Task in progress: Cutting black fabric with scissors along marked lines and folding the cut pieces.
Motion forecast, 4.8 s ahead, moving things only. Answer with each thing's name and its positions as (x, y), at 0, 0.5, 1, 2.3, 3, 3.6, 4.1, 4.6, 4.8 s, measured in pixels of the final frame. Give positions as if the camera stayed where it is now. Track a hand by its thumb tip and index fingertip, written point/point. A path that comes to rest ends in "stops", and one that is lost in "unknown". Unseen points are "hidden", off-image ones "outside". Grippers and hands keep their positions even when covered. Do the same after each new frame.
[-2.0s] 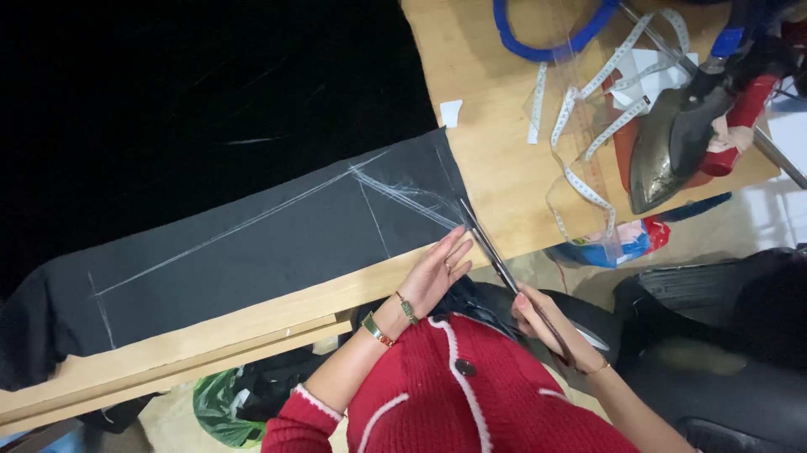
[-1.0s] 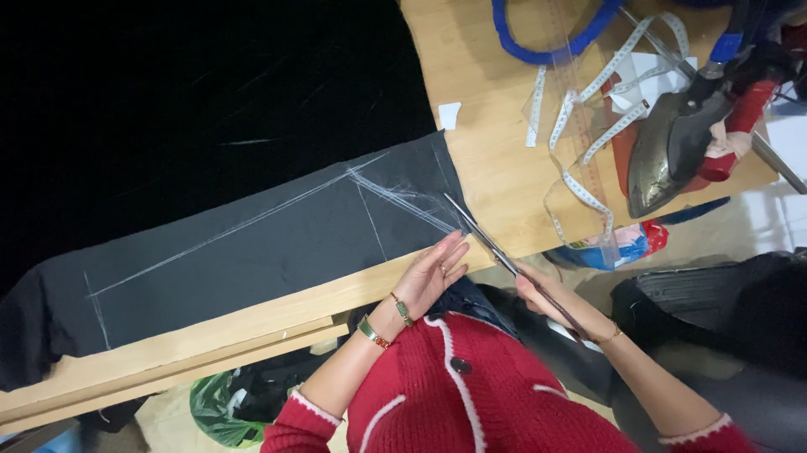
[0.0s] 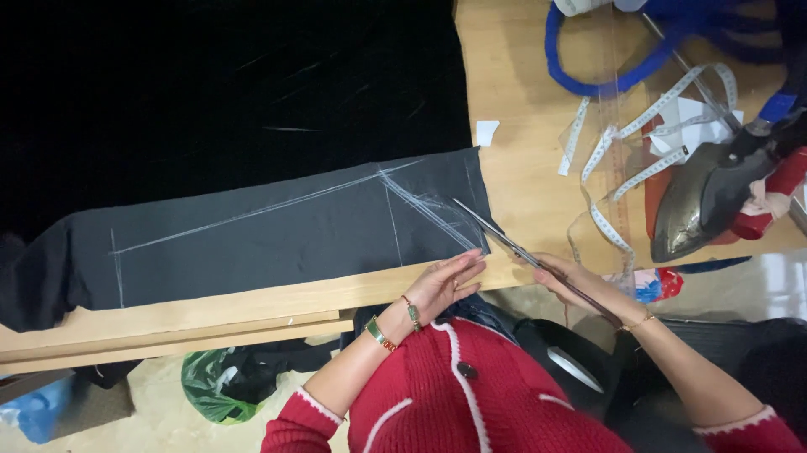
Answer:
tailor's scissors with dark red handles: (530, 259) (523, 240) (519, 231) (498, 221) (480, 225) (463, 231) (447, 235) (429, 247) (445, 246)
chalk-marked black fabric panel: (303, 239) (300, 243) (293, 243) (293, 245) (290, 245) (275, 247) (268, 249) (264, 248) (277, 248)
left hand: (469, 260)/(479, 250) (470, 260)/(481, 251) (470, 259)/(482, 251) (469, 258)/(483, 248) (452, 253)/(465, 258) (427, 265)/(434, 277) (417, 275)/(424, 285) (401, 277)/(411, 286) (398, 278)/(404, 270)
right hand: (533, 266)/(519, 256) (527, 245)/(505, 238) (526, 240)/(507, 231) (500, 223)/(487, 226) (481, 228)/(483, 247) (458, 237)/(451, 239) (442, 243)/(437, 249) (431, 245)/(434, 271) (442, 251)/(435, 263)

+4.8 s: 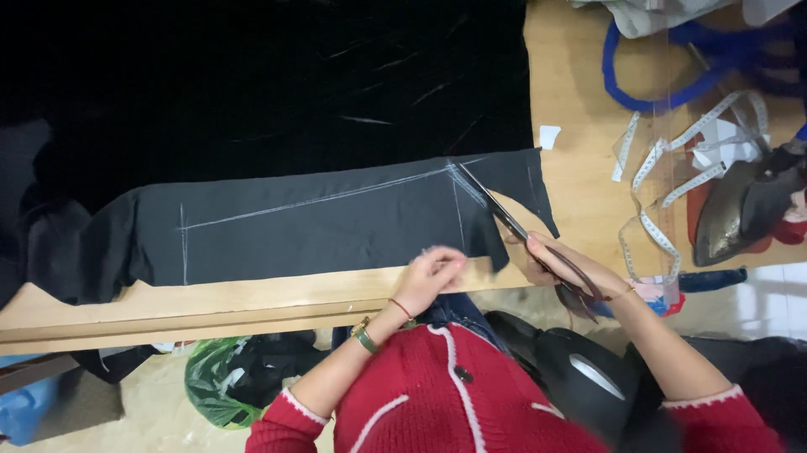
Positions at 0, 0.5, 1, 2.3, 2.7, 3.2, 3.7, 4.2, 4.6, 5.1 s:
tailor's scissors with dark red handles: (523, 235) (542, 209) (550, 163) (520, 143) (518, 144) (516, 144) (489, 153) (468, 160) (461, 158) (424, 166)
left hand: (465, 267)/(468, 261) (468, 192)/(444, 154) (476, 192)/(441, 157) (497, 215)/(470, 192) (521, 231)/(479, 191) (501, 218)/(480, 192) (495, 215)/(487, 191) stops
right hand: (525, 239)/(508, 253) (552, 213)/(536, 217) (562, 162)/(533, 180) (535, 142)/(509, 154) (532, 142)/(507, 152) (521, 147)/(504, 159) (496, 153)/(495, 168) (468, 161)/(476, 170) (465, 162)/(485, 165) (427, 172)/(443, 175)

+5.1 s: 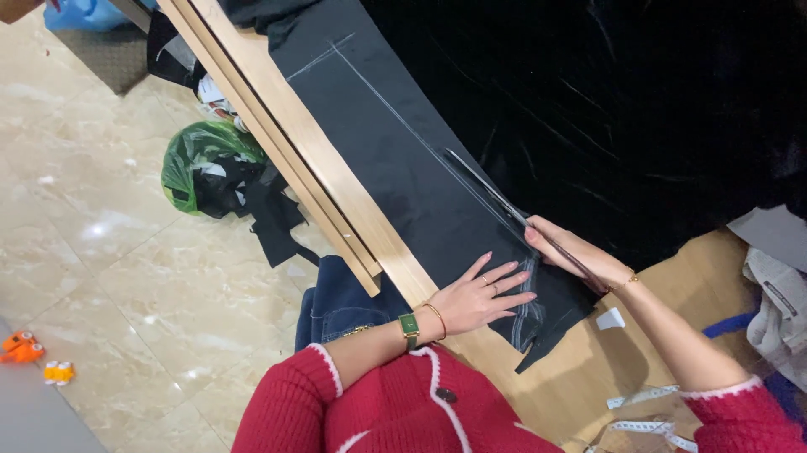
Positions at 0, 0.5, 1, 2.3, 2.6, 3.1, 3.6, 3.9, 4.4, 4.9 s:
tailor's scissors with dark red handles: (523, 221) (507, 200) (493, 185) (437, 128) (423, 115) (412, 106) (407, 104) (405, 106) (378, 94) (378, 100)
left hand: (517, 313)/(536, 295) (517, 313)/(537, 295) (516, 311)/(536, 294) (510, 311)/(532, 294) (512, 311)/(532, 296) (511, 310)/(531, 294) (508, 310)/(527, 293) (479, 305)/(493, 291) (321, 109)/(302, 65) (323, 108)/(310, 73)
right hand: (522, 227)/(523, 243) (508, 204)/(512, 222) (492, 184)/(502, 214) (434, 131)/(456, 155) (420, 116)/(429, 148) (409, 109)/(431, 136) (402, 105)/(416, 138) (400, 106)/(419, 132) (372, 91)/(383, 127) (372, 97)/(382, 131)

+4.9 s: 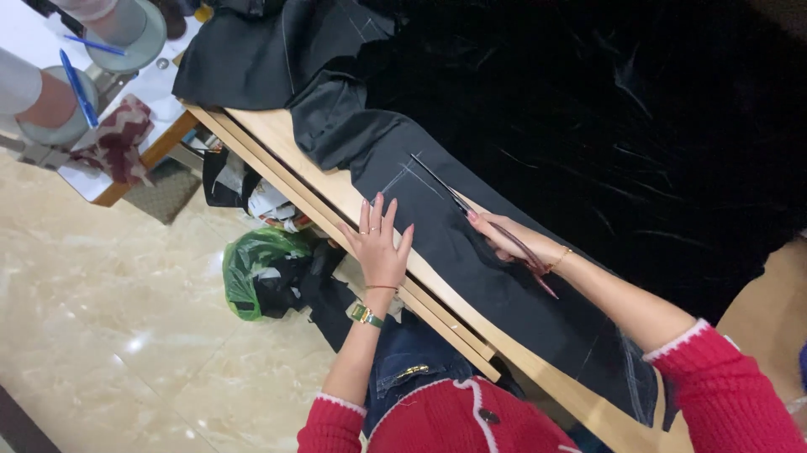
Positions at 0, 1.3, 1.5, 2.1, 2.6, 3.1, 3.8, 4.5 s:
tailor's scissors with dark red handles: (470, 213) (703, 339) (686, 346) (406, 316) (373, 301) (379, 280) (378, 277) (390, 258)
left hand: (413, 225)/(396, 200) (413, 224)/(403, 196) (412, 226)/(407, 195) (397, 237)/(408, 229) (392, 232)/(398, 228) stops
right hand: (468, 213)/(477, 236) (674, 347)/(695, 366) (652, 363)/(682, 367) (408, 350)/(392, 330) (359, 321)/(373, 305) (370, 294)/(379, 291) (372, 290)/(366, 288) (387, 268)/(378, 271)

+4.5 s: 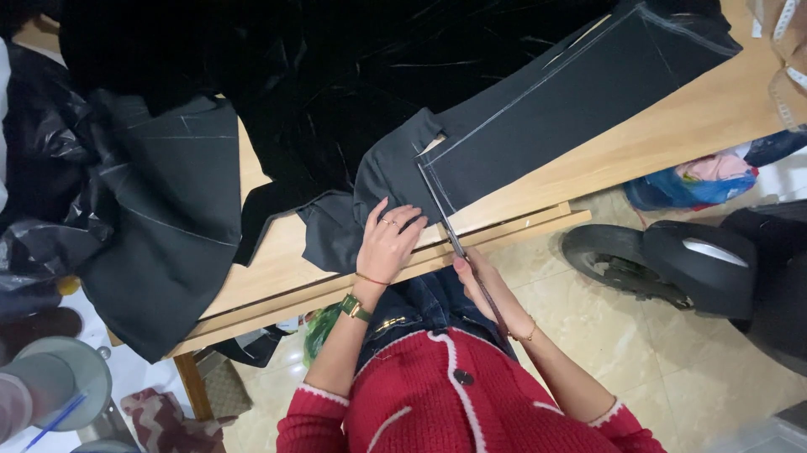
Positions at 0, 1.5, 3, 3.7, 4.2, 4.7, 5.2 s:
tailor's scissors with dark red handles: (458, 247) (686, 185) (785, 34) stops
chalk-marked black fabric panel: (574, 103) (587, 96) (553, 126) (577, 124) (619, 125) outside outside
large black velvet cloth: (353, 63) (353, 63) (353, 63) (353, 63) (353, 63) (384, 9) (387, 19)
left hand: (420, 228)/(425, 220) (486, 200)/(481, 174) (572, 123)/(562, 86) (503, 140)/(495, 140) (684, 98)/(661, 100) (511, 91)/(501, 74) (475, 168)/(477, 163)
right hand: (457, 253)/(448, 259) (657, 187)/(671, 184) (673, 42)/(679, 19) (649, 67)/(648, 37) (642, 116)/(635, 110) outside (672, 58)/(682, 30)

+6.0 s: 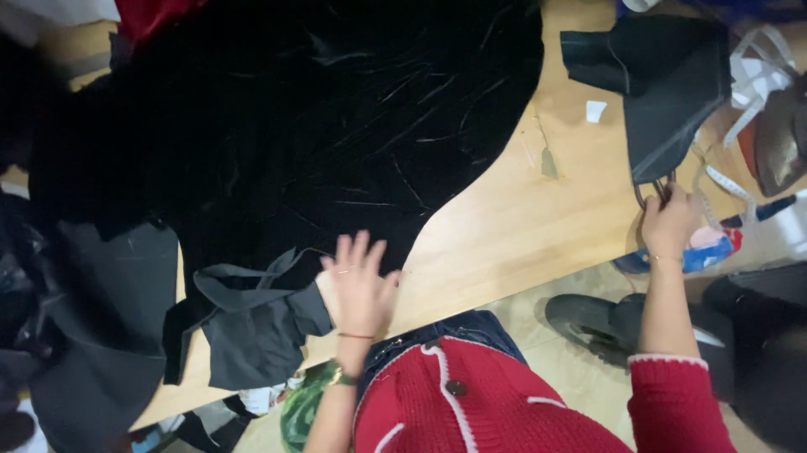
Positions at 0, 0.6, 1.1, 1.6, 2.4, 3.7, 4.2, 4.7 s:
tailor's scissors with dark red handles: (656, 191) (578, 262) (490, 293) (483, 273) (582, 166) hidden (577, 189) (577, 189)
large black velvet cloth: (315, 132) (305, 130) (297, 148) (305, 149) (310, 153) (244, 248) (300, 191) (328, 145)
thin black fabric scrap: hidden (397, 254) (393, 264) (395, 283) (109, 448) hidden hidden hidden
left hand: (398, 277)/(384, 245) (392, 264)/(389, 263) (389, 273)/(386, 275) (391, 300)/(387, 300) (123, 445)/outside outside (255, 365)/(223, 357) (240, 314)/(223, 302)
right hand: (655, 196)/(662, 190) (582, 298)/(573, 291) (535, 319)/(485, 299) (520, 286)/(477, 291) (578, 190)/(594, 168) (359, 417)/(312, 387) (398, 317)/(399, 323) (460, 220)/(431, 231)

